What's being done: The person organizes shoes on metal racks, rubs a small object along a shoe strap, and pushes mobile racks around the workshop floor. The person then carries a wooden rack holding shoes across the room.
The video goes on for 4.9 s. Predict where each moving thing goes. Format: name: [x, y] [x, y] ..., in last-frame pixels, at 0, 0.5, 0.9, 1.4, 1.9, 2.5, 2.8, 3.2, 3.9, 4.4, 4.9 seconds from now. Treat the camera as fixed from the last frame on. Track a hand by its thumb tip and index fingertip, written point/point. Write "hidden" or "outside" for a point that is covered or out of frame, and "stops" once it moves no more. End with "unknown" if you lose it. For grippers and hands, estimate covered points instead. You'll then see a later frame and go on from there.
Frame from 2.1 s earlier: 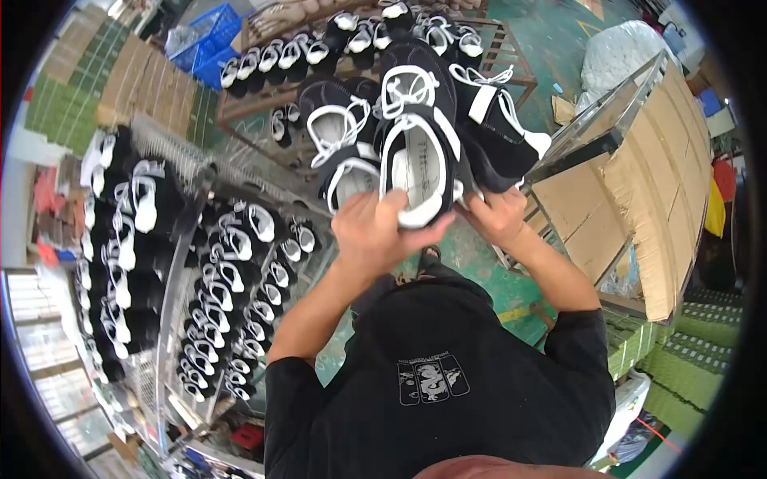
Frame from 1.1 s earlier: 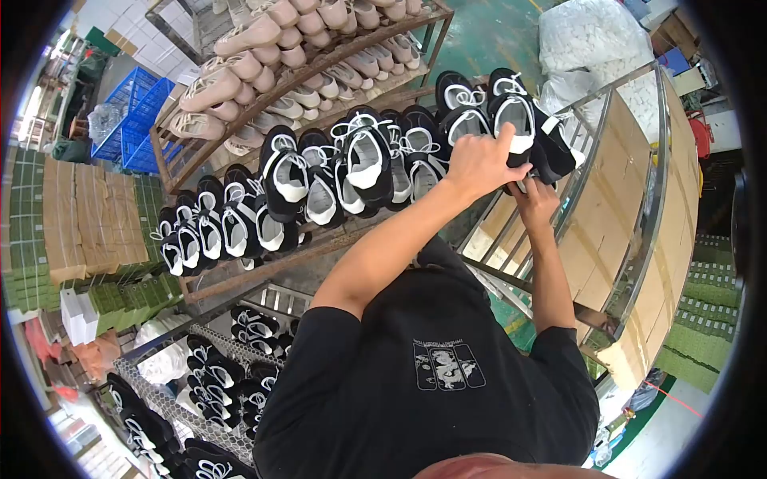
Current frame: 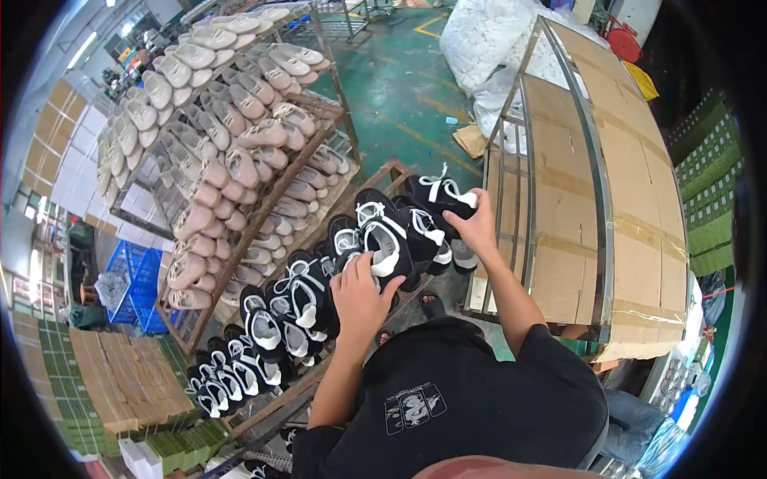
bunch of black shoes with white trim: [383, 243] [330, 284] [330, 284] [330, 284] [330, 284] hidden hidden hidden hidden hidden hidden
black shoe with white trim: [441, 196] [376, 224] [301, 299] [317, 316] [317, 316] hidden hidden hidden hidden hidden hidden
left hand: [399, 278]/[374, 256] [344, 315]/[322, 304] [309, 346]/[294, 339] [381, 475]/[373, 476] outside unknown
right hand: [447, 212]/[471, 191] [380, 267]/[406, 226] [303, 338]/[292, 301] [351, 420]/[344, 417] outside outside outside outside [372, 377]/[367, 367] [339, 361]/[331, 352] [340, 365]/[327, 355]

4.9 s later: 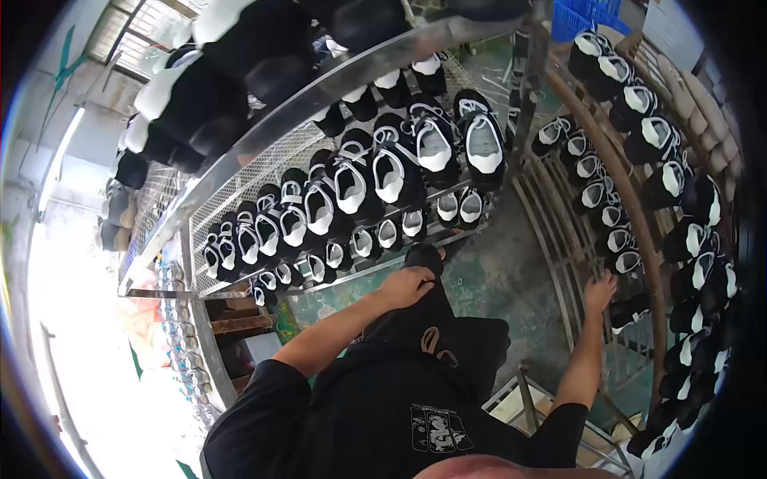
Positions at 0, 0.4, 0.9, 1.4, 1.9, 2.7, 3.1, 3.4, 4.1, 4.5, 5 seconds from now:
left hand: [432, 287]/[432, 280] [439, 290]/[438, 282] [452, 285]/[451, 278] [448, 281]/[448, 274] [449, 271]/[450, 260] [122, 176]/[99, 172] [176, 140]/[142, 120] [169, 140]/[144, 127] [108, 157]/[121, 141] [146, 106]/[117, 92] [194, 17]/outside
right hand: [594, 280]/[609, 269] [592, 293]/[605, 285] [587, 296]/[598, 290] [541, 283]/[557, 270] [474, 177]/[498, 143] outside outside outside outside outside outside

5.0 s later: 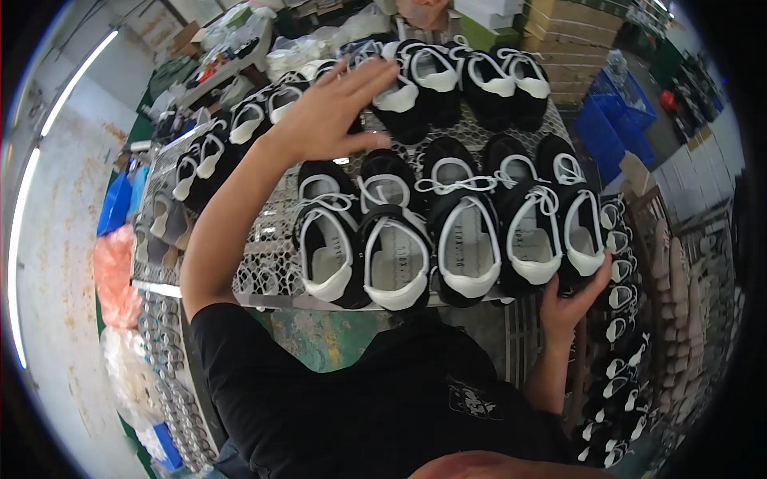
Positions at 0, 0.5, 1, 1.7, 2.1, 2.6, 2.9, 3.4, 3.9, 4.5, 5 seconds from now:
black shoe with white trim: [559, 388] [559, 388] [560, 398] [574, 384] [544, 391] outside [155, 168] hidden hidden hidden hidden
black shoe with white trim: hidden hidden hidden hidden hidden hidden hidden hidden [572, 285] [573, 283] [558, 302]
left hand: [384, 137]/[388, 67] [425, 94]/[447, 56] [420, 421]/[412, 391] [424, 381]/[424, 377] [463, 392]/[473, 375] [434, 451]/[436, 449] [164, 210]/[122, 204] [254, 268]/[235, 246] [441, 361]/[442, 355] [421, 352]/[423, 345] [425, 346]/[427, 340]
right hand: [559, 273]/[608, 250] [537, 319]/[575, 319] [542, 393]/[547, 406] [553, 374]/[565, 376] [532, 385]/[545, 375] outside [526, 400]/[542, 391] [505, 365]/[513, 358] [531, 329]/[543, 322] [554, 284]/[562, 284] [531, 306]/[538, 306]

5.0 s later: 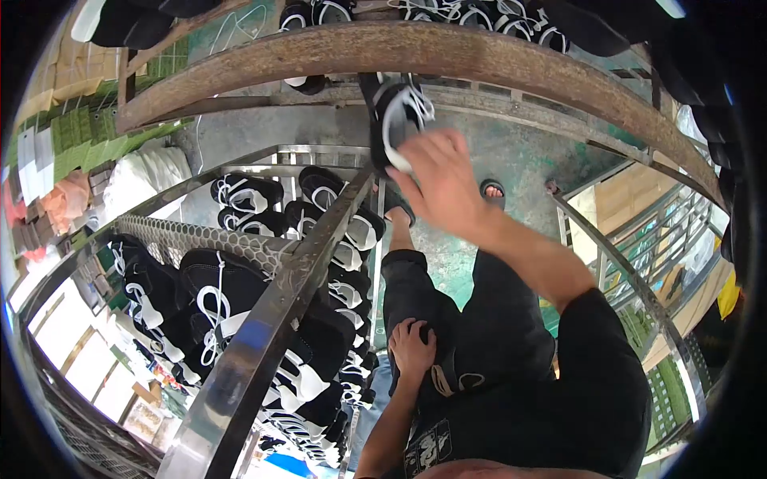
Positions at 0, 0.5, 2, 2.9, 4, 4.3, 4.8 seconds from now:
black shoe with white trim: [398, 120] [579, 148] [562, 418] outside outside stops
left hand: [431, 333]/[423, 324] [434, 330]/[426, 321] [515, 430]/[515, 440] outside outside outside outside
right hand: [401, 173]/[404, 153] [558, 177]/[566, 165] [543, 422]/[549, 427] unknown

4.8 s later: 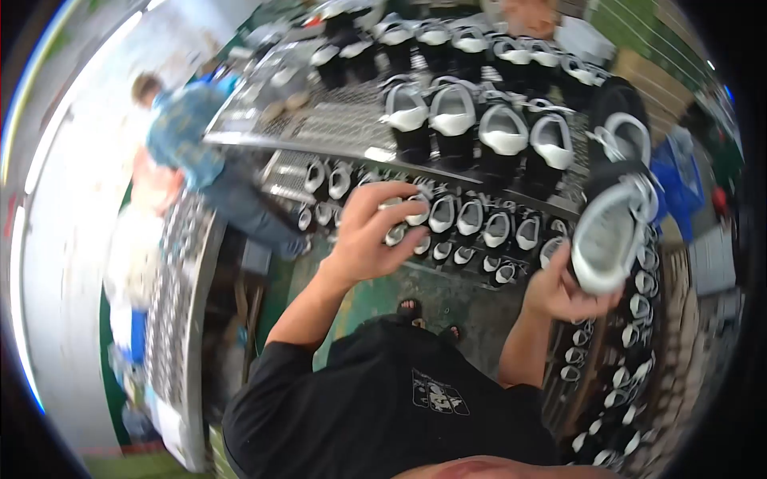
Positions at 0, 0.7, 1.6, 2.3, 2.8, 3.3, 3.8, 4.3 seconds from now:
black shoe with white trim: [614, 198] [215, 240] [237, 131] [244, 122] [225, 111] [214, 100] [225, 94] [224, 94]
left hand: [415, 231]/[418, 205] [212, 244]/[221, 230] [253, 122]/[263, 119] [249, 120]/[257, 118] [237, 116]/[242, 112] [209, 117]/[216, 115] [226, 111]/[230, 112] [225, 109]/[229, 110]
right hand: [561, 247]/[608, 271] [316, 163]/[314, 148] [365, 125]/[396, 122] [393, 136]/[401, 124] [230, 125]/[241, 105] [227, 94]/[236, 90] stops

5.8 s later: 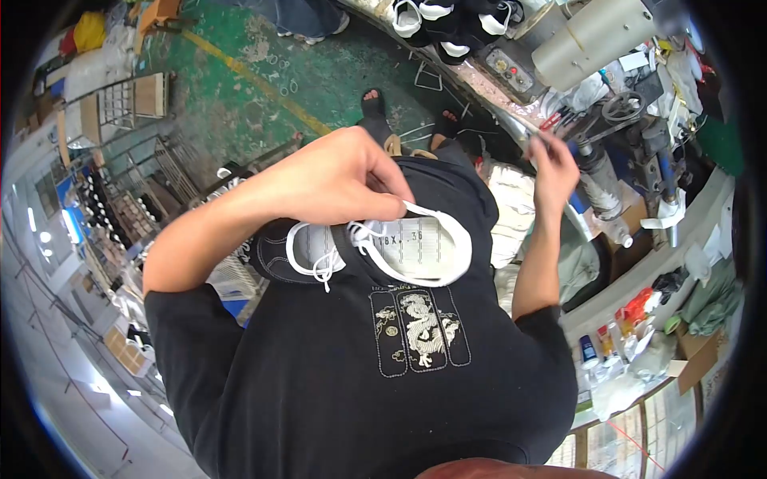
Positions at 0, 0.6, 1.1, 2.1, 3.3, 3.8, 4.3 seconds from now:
black shoe with white trim: [366, 245] [426, 290] [428, 297] [410, 279] [400, 277] [401, 278] [394, 287]
small dark thread snips: [532, 134] [529, 265] [560, 238] [507, 257] [484, 249] [496, 245] [477, 234]
left hand: [394, 208]/[402, 204] [497, 261]/[482, 247] [506, 257]/[501, 251] [479, 235]/[472, 230] [469, 221]/[463, 224] [461, 221]/[457, 226] [460, 229]/[456, 233]
right hand: [533, 146]/[539, 138] [534, 273]/[526, 260] [563, 251]/[551, 238] [514, 270]/[513, 249] [490, 261]/[487, 239] [498, 261]/[500, 245] [492, 266]/[495, 255]

